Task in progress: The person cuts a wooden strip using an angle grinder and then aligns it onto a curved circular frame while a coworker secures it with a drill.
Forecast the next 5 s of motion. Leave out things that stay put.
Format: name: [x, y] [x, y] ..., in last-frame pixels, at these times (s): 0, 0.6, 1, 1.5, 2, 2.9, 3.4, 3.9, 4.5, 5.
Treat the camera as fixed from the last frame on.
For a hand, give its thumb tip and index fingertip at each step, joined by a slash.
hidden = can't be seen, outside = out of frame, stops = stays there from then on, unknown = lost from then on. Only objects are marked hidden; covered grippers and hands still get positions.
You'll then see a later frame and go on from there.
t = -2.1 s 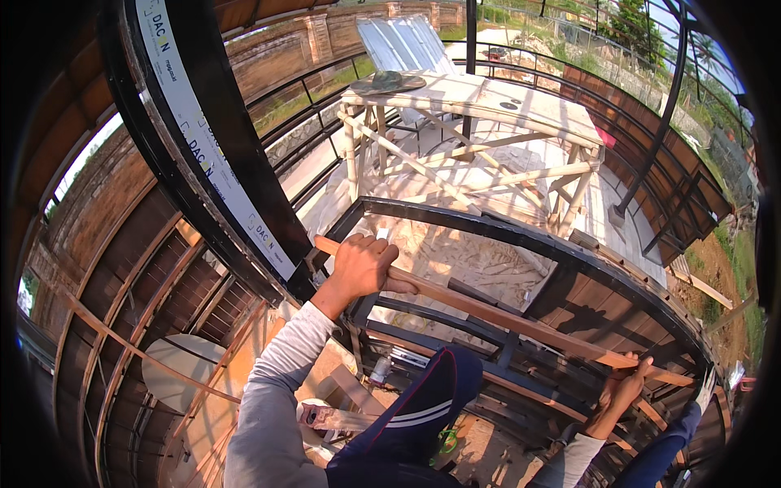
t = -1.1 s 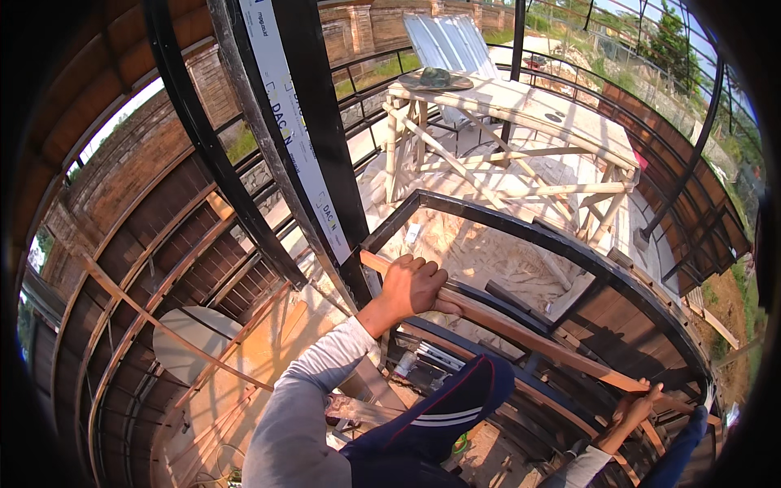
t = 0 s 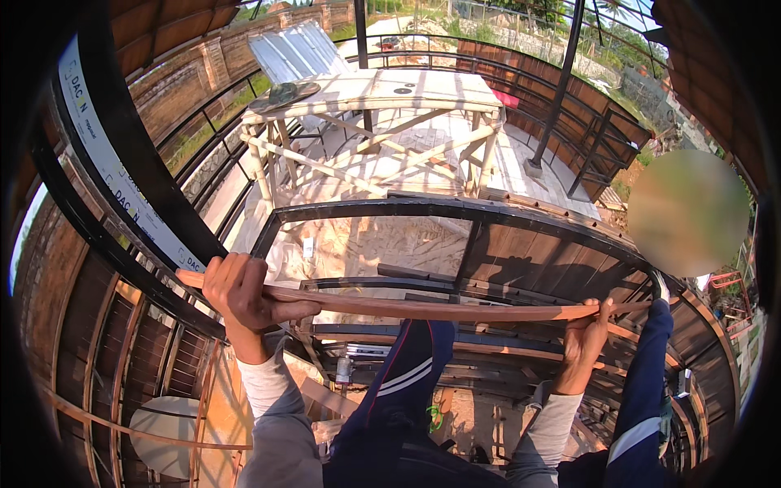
long reddish-brown wooden strip: [476, 314] [554, 302] [554, 307] [492, 276] [513, 278] [562, 271] [563, 281] [577, 285] stops
left hand: [320, 300]/[256, 282] [324, 266]/[286, 250] [365, 253]/[334, 237] [371, 242]/[340, 226] [355, 233]/[328, 219] [491, 267]/[479, 249] [490, 279]/[481, 260] [483, 281]/[475, 266] stops
right hand: [612, 301]/[602, 300] [612, 294]/[600, 295] [620, 313]/[611, 312] [614, 296]/[602, 295] [601, 288]/[589, 291] [576, 267]/[563, 273] [615, 276]/[608, 281] stops

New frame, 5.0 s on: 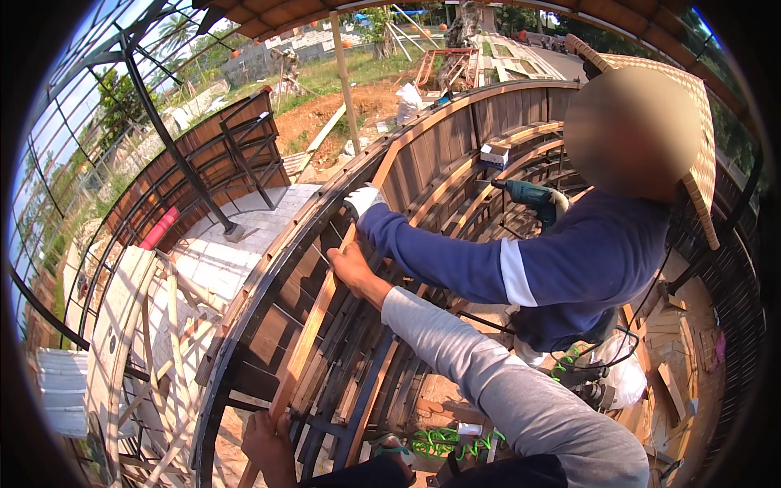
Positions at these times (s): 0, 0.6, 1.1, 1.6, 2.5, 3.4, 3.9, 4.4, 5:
long reddish-brown wooden strip: [320, 306] [316, 309] [298, 306] [263, 372] [260, 358] [254, 349] [250, 346] [248, 349] [265, 304]
left hand: [284, 416]/[269, 423] [281, 418]/[268, 425] [264, 402]/[247, 400] [267, 378]/[233, 368] [241, 418]/[202, 410] [236, 417]/[206, 414] [232, 415]/[209, 418] [231, 418]/[210, 420] [226, 423]/[204, 422]
right hand: [327, 251]/[332, 255] [325, 251]/[331, 254] [310, 246]/[316, 257] [283, 362]/[243, 324] [263, 361]/[238, 332] [254, 360]/[224, 326] [255, 360]/[227, 323] [254, 353]/[230, 326] [248, 357]/[229, 328]

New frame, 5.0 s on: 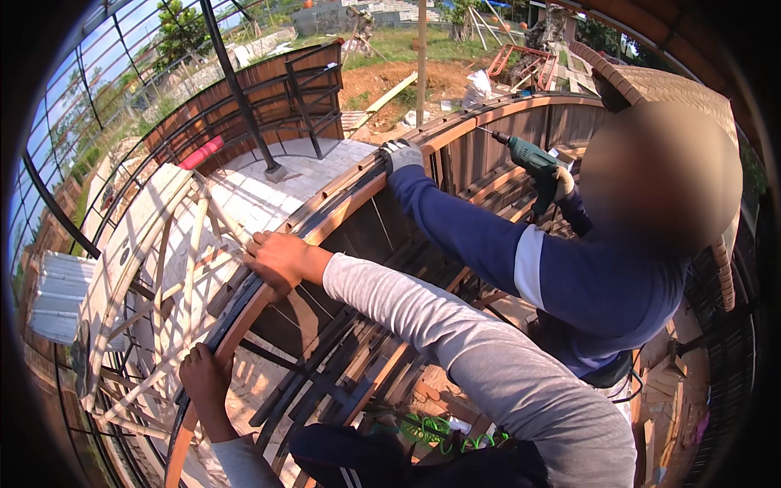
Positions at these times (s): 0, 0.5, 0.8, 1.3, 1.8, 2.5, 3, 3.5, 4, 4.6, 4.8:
long reddish-brown wooden strip: [305, 244] [273, 289] [258, 308] [266, 302] [303, 246] [305, 244] [306, 242] [311, 244] [314, 246] [310, 242] [315, 238]
left hand: [226, 359]/[203, 353] [245, 359]/[206, 350] [231, 344]/[217, 340] [231, 347]/[215, 340] [190, 453]/[142, 419] [186, 457]/[167, 457] [185, 451]/[165, 456] stops
right hand: [272, 295]/[259, 261] [280, 291]/[260, 259] [297, 273]/[262, 240] [289, 281]/[258, 245] [276, 294]/[256, 262] [273, 292]/[259, 265] [274, 293]/[259, 264] [280, 297]/[254, 260] stops

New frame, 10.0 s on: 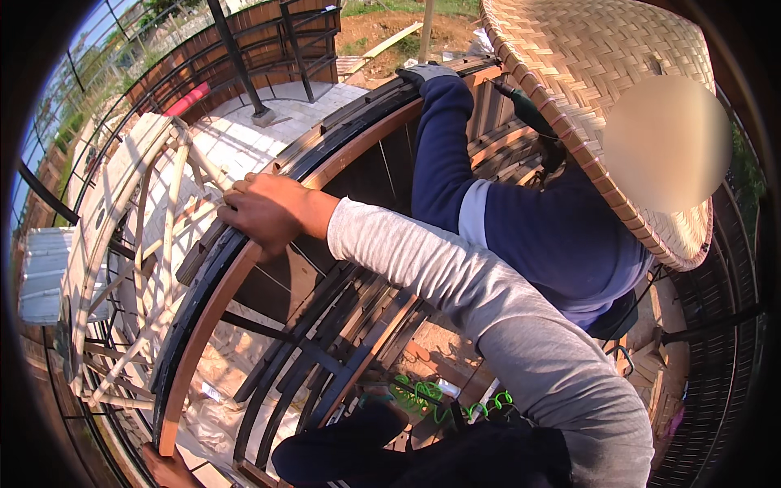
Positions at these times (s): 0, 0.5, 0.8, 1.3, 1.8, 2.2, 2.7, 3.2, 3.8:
long reddish-brown wooden strip: [303, 185] [304, 186] [305, 185] [304, 183] [317, 178] [223, 312] stops
left hand: [162, 445]/[138, 440] [162, 445]/[144, 442] [161, 445]/[144, 443] [158, 445]/[142, 444] [167, 438]/[147, 444] [177, 424]/[161, 442] [172, 431]/[162, 443] [178, 425]/[156, 439] [178, 461]/[155, 462]
right hand: [264, 251]/[235, 215] [263, 252]/[234, 215] [262, 252]/[233, 215] [262, 252]/[231, 214] [267, 244]/[232, 209] [280, 224]/[238, 187] [283, 221]/[237, 187] [287, 220]/[240, 186] [284, 226]/[240, 188]

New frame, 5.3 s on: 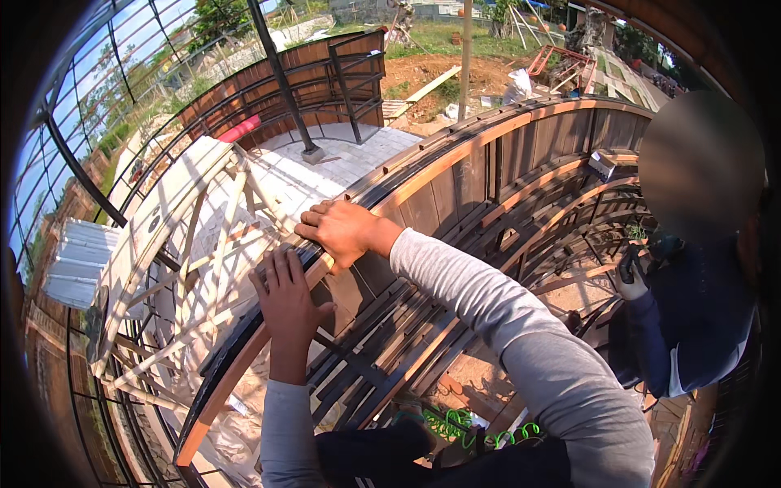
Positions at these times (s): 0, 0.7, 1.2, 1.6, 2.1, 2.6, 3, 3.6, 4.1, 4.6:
long reddish-brown wooden strip: [342, 244] [362, 223] [355, 212] [360, 204] [352, 215] [355, 215] [342, 234] [332, 246] [313, 274] [311, 274]
left hand: [315, 295]/[280, 261] [302, 278]/[289, 248] [309, 259]/[282, 256] [265, 319]/[229, 306] [260, 314]/[232, 316] [257, 320]/[235, 322] [230, 377]/[197, 357] [201, 415]/[184, 415] [228, 402]/[200, 417] [226, 401]/[202, 421]
right hand: [334, 266]/[302, 227] [360, 231]/[327, 204] [355, 238]/[333, 212] [351, 241]/[333, 211] [347, 246]/[330, 208] [345, 243]/[325, 207] [358, 233]/[329, 201] [355, 252]/[326, 195] [355, 248]/[333, 197] [353, 243]/[331, 198]

